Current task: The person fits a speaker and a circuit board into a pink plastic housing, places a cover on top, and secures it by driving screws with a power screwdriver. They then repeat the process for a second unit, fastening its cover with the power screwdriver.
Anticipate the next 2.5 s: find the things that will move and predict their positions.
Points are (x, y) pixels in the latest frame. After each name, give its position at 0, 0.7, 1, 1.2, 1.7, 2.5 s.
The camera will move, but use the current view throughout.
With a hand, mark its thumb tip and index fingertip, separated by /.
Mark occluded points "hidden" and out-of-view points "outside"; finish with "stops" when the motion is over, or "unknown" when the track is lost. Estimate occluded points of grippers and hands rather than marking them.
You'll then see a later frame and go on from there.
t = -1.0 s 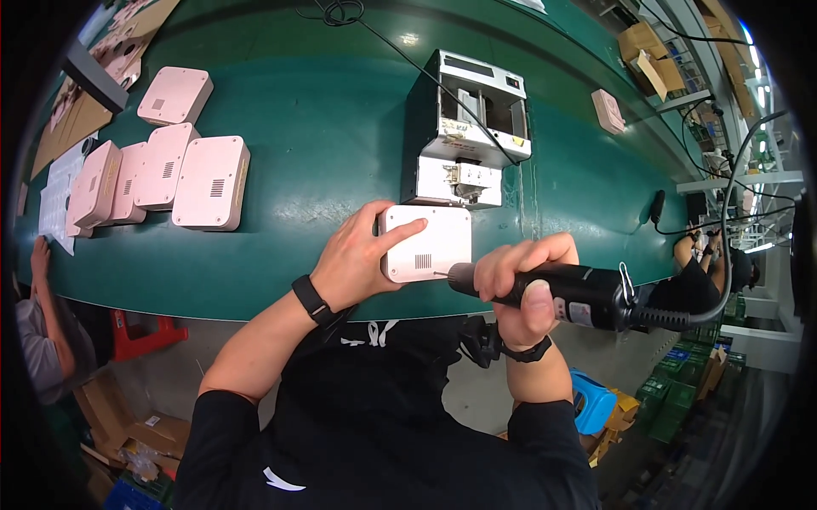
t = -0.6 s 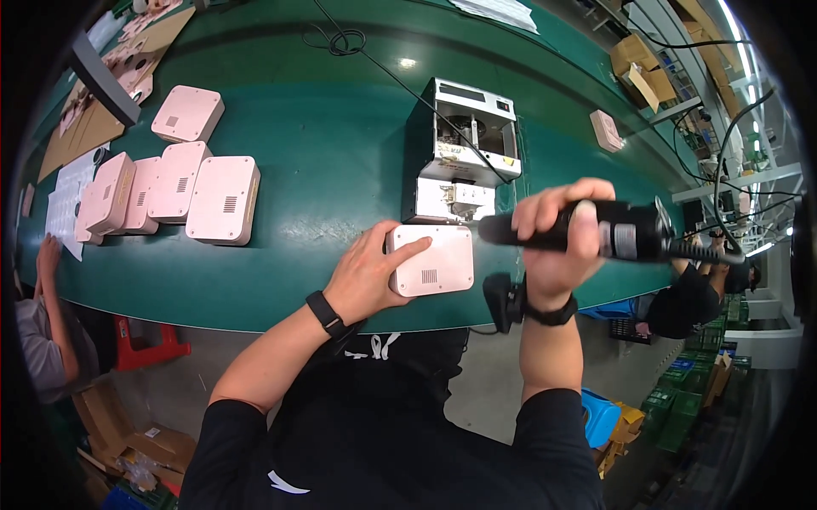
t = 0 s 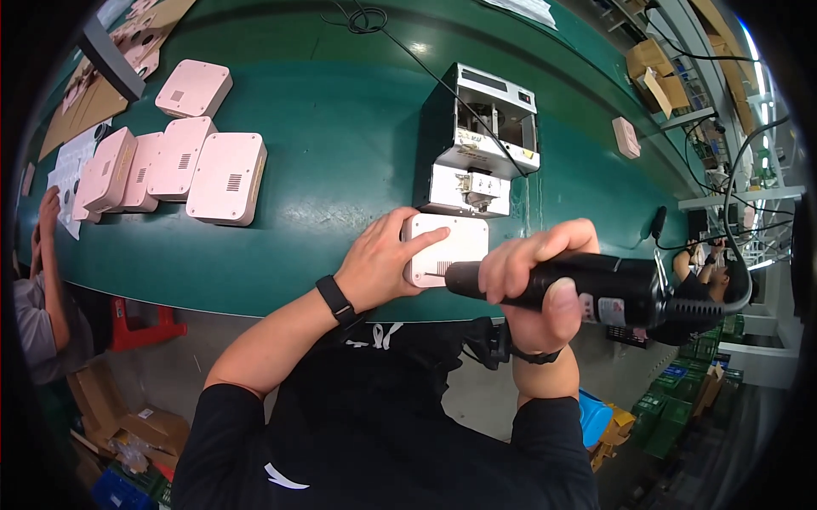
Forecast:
black power screwdriver: (562, 286) (515, 311) (603, 308) (589, 291) (583, 279) (590, 176)
pink plastic housing: (447, 250) (446, 250) (401, 281) (349, 264) (361, 36) (361, 36)
pink plastic housing: (227, 177) (227, 177) (227, 177) (227, 177) (227, 177) (411, 262)
left hand: (420, 283)/(447, 230) (426, 283)/(448, 232) (388, 312)/(391, 252) (333, 282)/(336, 255) (305, 196)/(279, 134) (383, 298)/(409, 244)
right hand: (565, 286)/(549, 241) (474, 325)/(495, 273) (637, 311)/(611, 271) (617, 280)/(602, 259) (597, 262)/(588, 247) (587, 150)/(580, 142)

